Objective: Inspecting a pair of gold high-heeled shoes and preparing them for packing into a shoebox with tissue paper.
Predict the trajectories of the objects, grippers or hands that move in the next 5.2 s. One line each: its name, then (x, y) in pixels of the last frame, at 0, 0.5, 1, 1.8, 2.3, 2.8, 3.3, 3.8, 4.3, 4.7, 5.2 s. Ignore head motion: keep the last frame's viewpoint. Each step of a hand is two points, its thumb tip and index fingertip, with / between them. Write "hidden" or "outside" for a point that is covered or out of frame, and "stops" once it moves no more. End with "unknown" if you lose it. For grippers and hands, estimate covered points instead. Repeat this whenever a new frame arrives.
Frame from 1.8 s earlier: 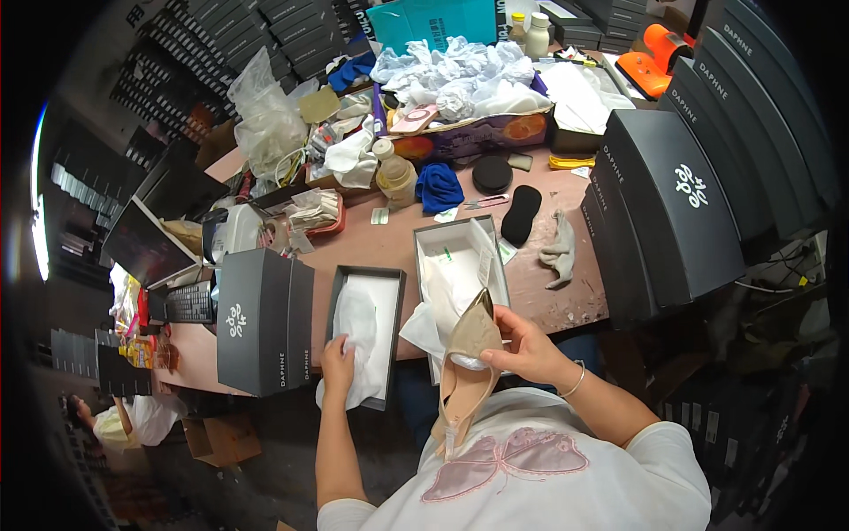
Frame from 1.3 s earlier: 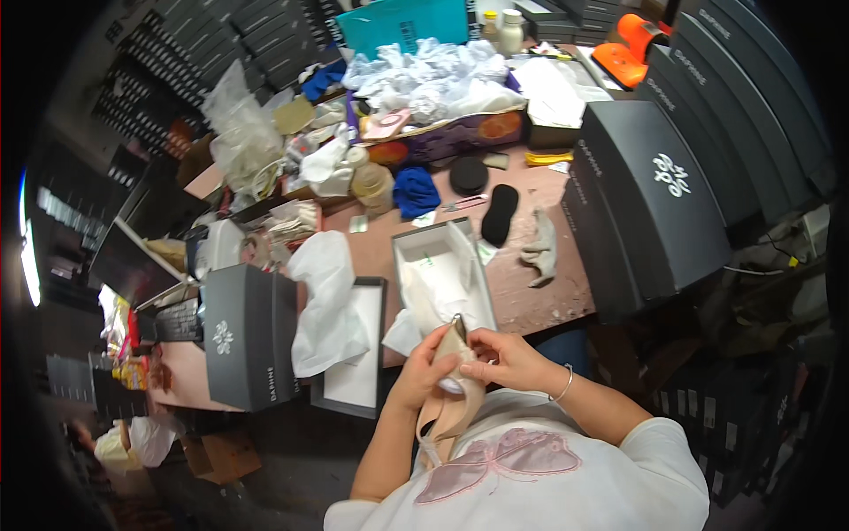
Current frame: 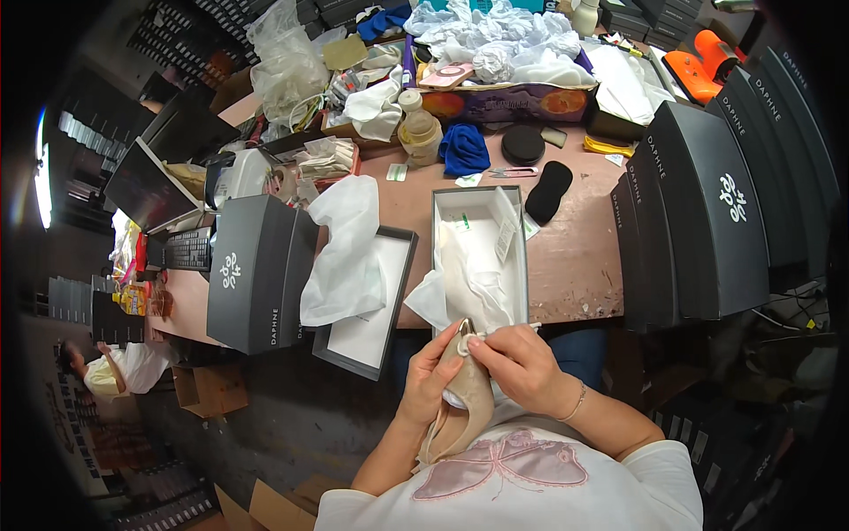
gray wiping cloth: (467, 345) (457, 329) (474, 347) (503, 331) (467, 333) (475, 357) (476, 355) (475, 338) (477, 334) (502, 323) (525, 335)
left hand: (456, 358)/(461, 323) (453, 358)/(457, 324) (461, 360)/(462, 325) (447, 351)/(456, 321) (451, 359)/(460, 328) (454, 360)/(461, 327) (455, 361)/(460, 327) (458, 361)/(463, 327) (459, 361)/(464, 327) (464, 363)/(467, 329) (456, 402)/(472, 361)
right hand: (488, 360)/(473, 339) (481, 359)/(464, 334) (489, 363)/(471, 341) (512, 333)/(499, 315) (481, 357)/(468, 337) (485, 364)/(475, 348) (487, 362)/(475, 347) (487, 356)/(477, 342) (489, 357)/(477, 341) (501, 312)/(485, 295) (540, 316)/(528, 303)

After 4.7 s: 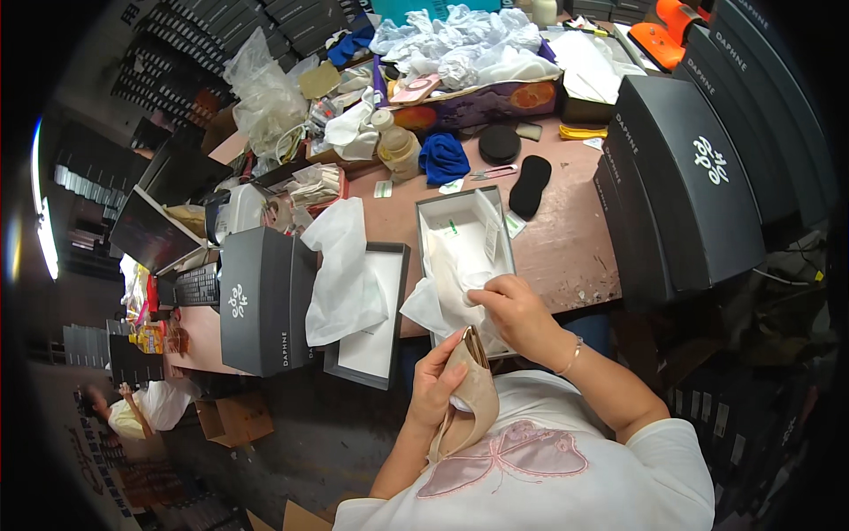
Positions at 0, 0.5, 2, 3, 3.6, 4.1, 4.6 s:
gold high-heeled shoe: (468, 394) (459, 392) (432, 292) (429, 346) (499, 322) hidden hidden
white dust bag: (342, 273) (342, 273) (342, 273) (349, 277) (393, 276) (614, 258) (577, 266)
gray wiping cloth: (486, 319) (511, 328) (541, 266) stops
left hand: (461, 362)/(463, 329) (455, 400)/(470, 359) (440, 303)/(420, 278) (363, 318)/(364, 305) (451, 332)/(455, 313) (510, 386)/(513, 374) (456, 327)/(467, 327)
right hand: (491, 309)/(472, 294) (530, 309)/(516, 297) (472, 372)/(458, 303) (456, 346)/(431, 340) (486, 281)/(456, 284) (561, 294)/(558, 279) (475, 308)/(470, 262)

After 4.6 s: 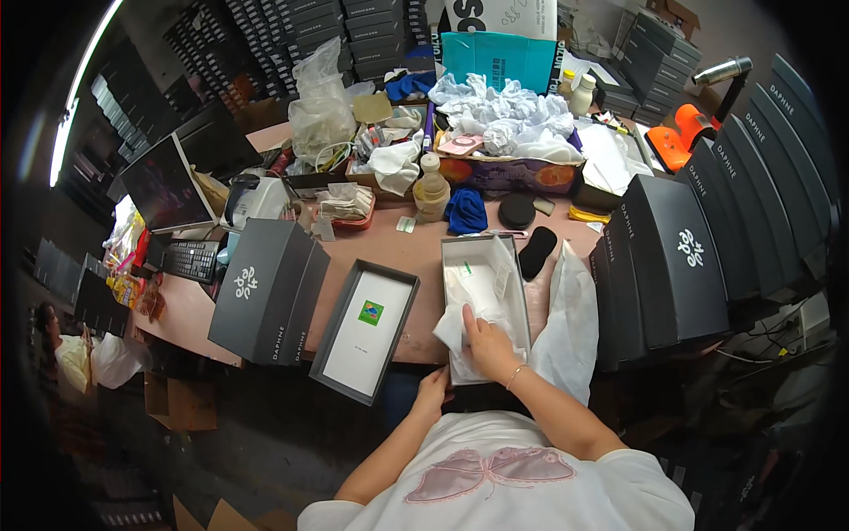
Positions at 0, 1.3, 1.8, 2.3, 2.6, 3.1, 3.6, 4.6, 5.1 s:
white dust bag: (566, 325) (555, 311) (559, 287) (484, 306) (492, 313) hidden hidden hidden hidden
gray shoebox base: (484, 309) (497, 318) (497, 318) (497, 318) (497, 318) (447, 308) (470, 338) (660, 243) (660, 243)
gray DAPHNE shoebox lid: (365, 331) (365, 331) (365, 331) (366, 327) (421, 297) (492, 315) (469, 321) (706, 227) (706, 227)
white tissue paper: (466, 323) (506, 345) (506, 345) (506, 345) (506, 345) hidden hidden hidden hidden
gray shoebox lid with white logo: (256, 288) (256, 288) (256, 288) (256, 288) (256, 288) (256, 288) (256, 288) (265, 289) (470, 321)
gray shoebox base: (296, 296) (296, 296) (296, 296) (296, 296) (296, 296) (296, 296) (296, 296) (299, 296) (468, 339)
left hand: (445, 363)/(453, 367) (517, 301)/(546, 312) (502, 275)/(485, 242) (394, 363)/(381, 353) (413, 357)/(420, 347) (458, 374)/(455, 365) (434, 341)/(435, 336) (245, 305)/(238, 306) (438, 347)/(434, 332)
right hand: (470, 348)/(474, 306) (599, 292)/(600, 275) (587, 337)/(611, 281) (504, 335)/(509, 300) (516, 317)/(518, 282) (528, 294)/(518, 301) (489, 309)/(491, 296) (594, 344)/(585, 291) (501, 344)/(508, 339)

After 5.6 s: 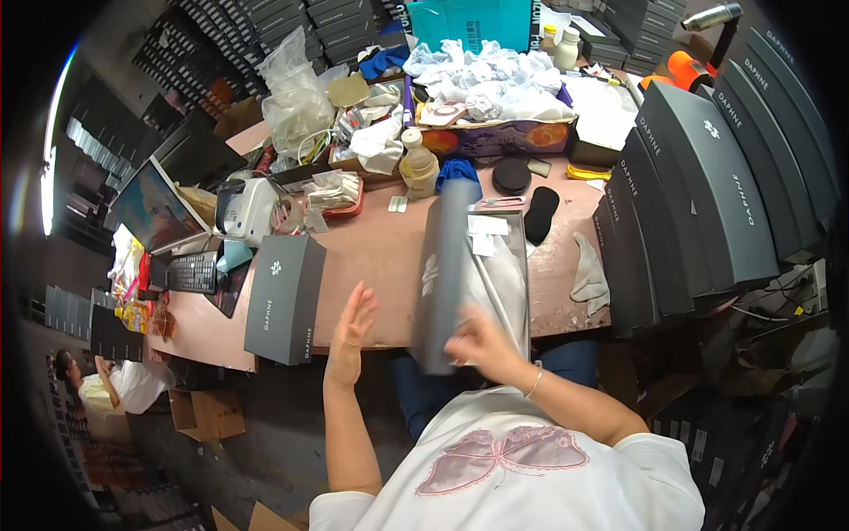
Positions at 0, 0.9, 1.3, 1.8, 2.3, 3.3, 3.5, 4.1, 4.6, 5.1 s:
gray shoebox lid with white logo: (440, 276) (380, 304) stops
white dust bag: (500, 295) (524, 314) (508, 285) (480, 318) (444, 340) (457, 322) (463, 343) (473, 323) (472, 305) (457, 291)
gold high-heeled shoe: hidden hidden hidden hidden (478, 392) (510, 402) (466, 415) (472, 389) (470, 394) (468, 399)
left hand: (372, 329)/(362, 290) (475, 268)/(477, 248) (478, 349)/(486, 316) (452, 331)/(479, 316) (414, 323)/(436, 307) (439, 347)/(479, 335) (418, 342)/(475, 331) (455, 324)/(465, 303) (378, 308)/(409, 283) (344, 285)/(357, 265)
right hand: (456, 344)/(461, 317) (524, 294)/(518, 285) (543, 289)/(538, 257) (511, 294)/(508, 296) (478, 316)/(478, 313) (496, 293)/(490, 295) (483, 324)/(480, 326) (508, 266)/(513, 263) (498, 339)/(489, 306) (512, 334)/(512, 277)

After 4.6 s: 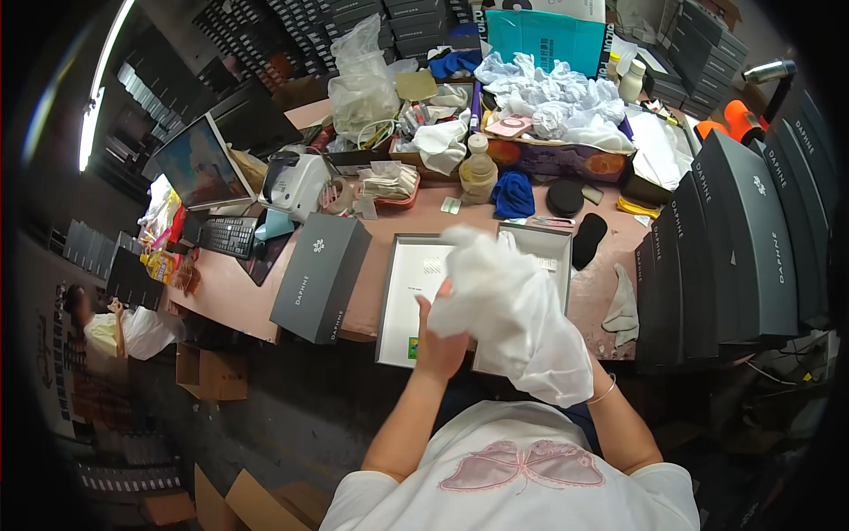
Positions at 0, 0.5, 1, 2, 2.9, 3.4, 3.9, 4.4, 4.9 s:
white dust bag: (511, 316) (501, 299) (416, 367) (418, 408) (398, 401) (396, 406) (397, 405) (401, 396) (417, 405)
gold high-heeled shoe: (493, 402) (490, 406) (488, 411) (488, 354) (490, 391) (482, 385) (475, 371) (490, 381) (495, 363)
crumpled white paper wad: hidden hidden (501, 395) (549, 257) (549, 257) (549, 257) (549, 257) (549, 257) (543, 262)
left hand: (420, 302)/(453, 284) (391, 274)/(406, 257) (493, 358)/(511, 363) (456, 364)/(483, 354) (462, 324)/(457, 302) (452, 321)/(448, 301) (455, 333)/(464, 315) (462, 332)/(473, 311) (472, 365)/(509, 356)
right hand: (528, 353)/(525, 320) (545, 350)/(554, 295) (518, 391)/(501, 354) (460, 359)/(471, 346) (507, 414)/(496, 389) (454, 353)/(456, 322) (484, 415)/(484, 379) (523, 362)/(514, 354) (542, 276)/(546, 260)

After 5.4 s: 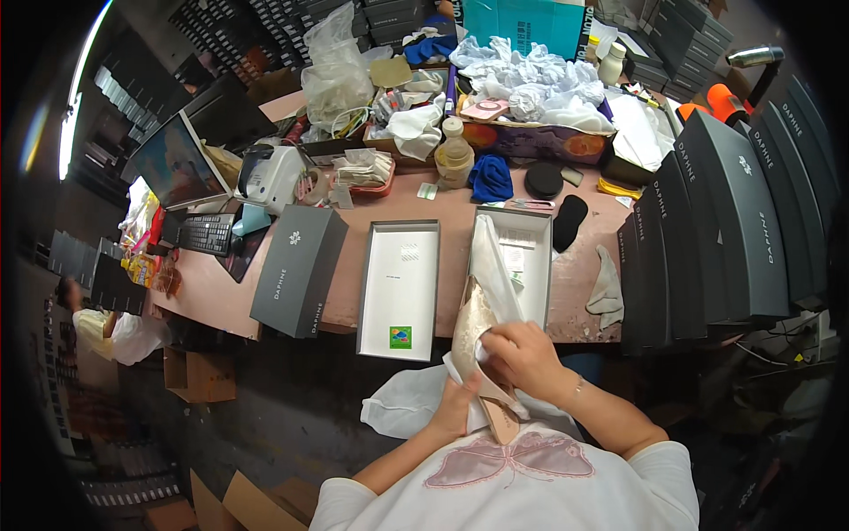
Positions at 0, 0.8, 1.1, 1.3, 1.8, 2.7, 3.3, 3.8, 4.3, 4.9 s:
gray wiping cloth: (605, 288) (605, 288) (605, 288) (605, 288) (605, 288) (605, 288) (606, 291) (593, 307) (561, 374) (538, 370)
white dust bag: (405, 402) (386, 383) (401, 390) (407, 390) (385, 378) (405, 379) (413, 387) (426, 394) (421, 409) (416, 417)
gold high-heeled shoe: (479, 356) (471, 332) (486, 343) (492, 353) (439, 345) (501, 357) (507, 379) (525, 385) (525, 392) (518, 400)
left hand: (469, 368)/(484, 351) (476, 374)/(459, 321) (493, 384)/(468, 333) (497, 387)/(474, 339) (449, 341)/(465, 336) (495, 348)/(495, 296) (508, 371)/(502, 324) (536, 386)/(529, 335) (539, 400)/(522, 331) (529, 403)/(517, 338)
right hand: (494, 362)/(484, 342) (508, 346)/(486, 276) (503, 312)/(492, 306) (529, 282)/(497, 310) (484, 341)/(471, 314) (601, 268)/(601, 260) (599, 315)/(602, 300) (592, 268)/(592, 263) (547, 365)/(548, 352) (533, 358)/(531, 351)

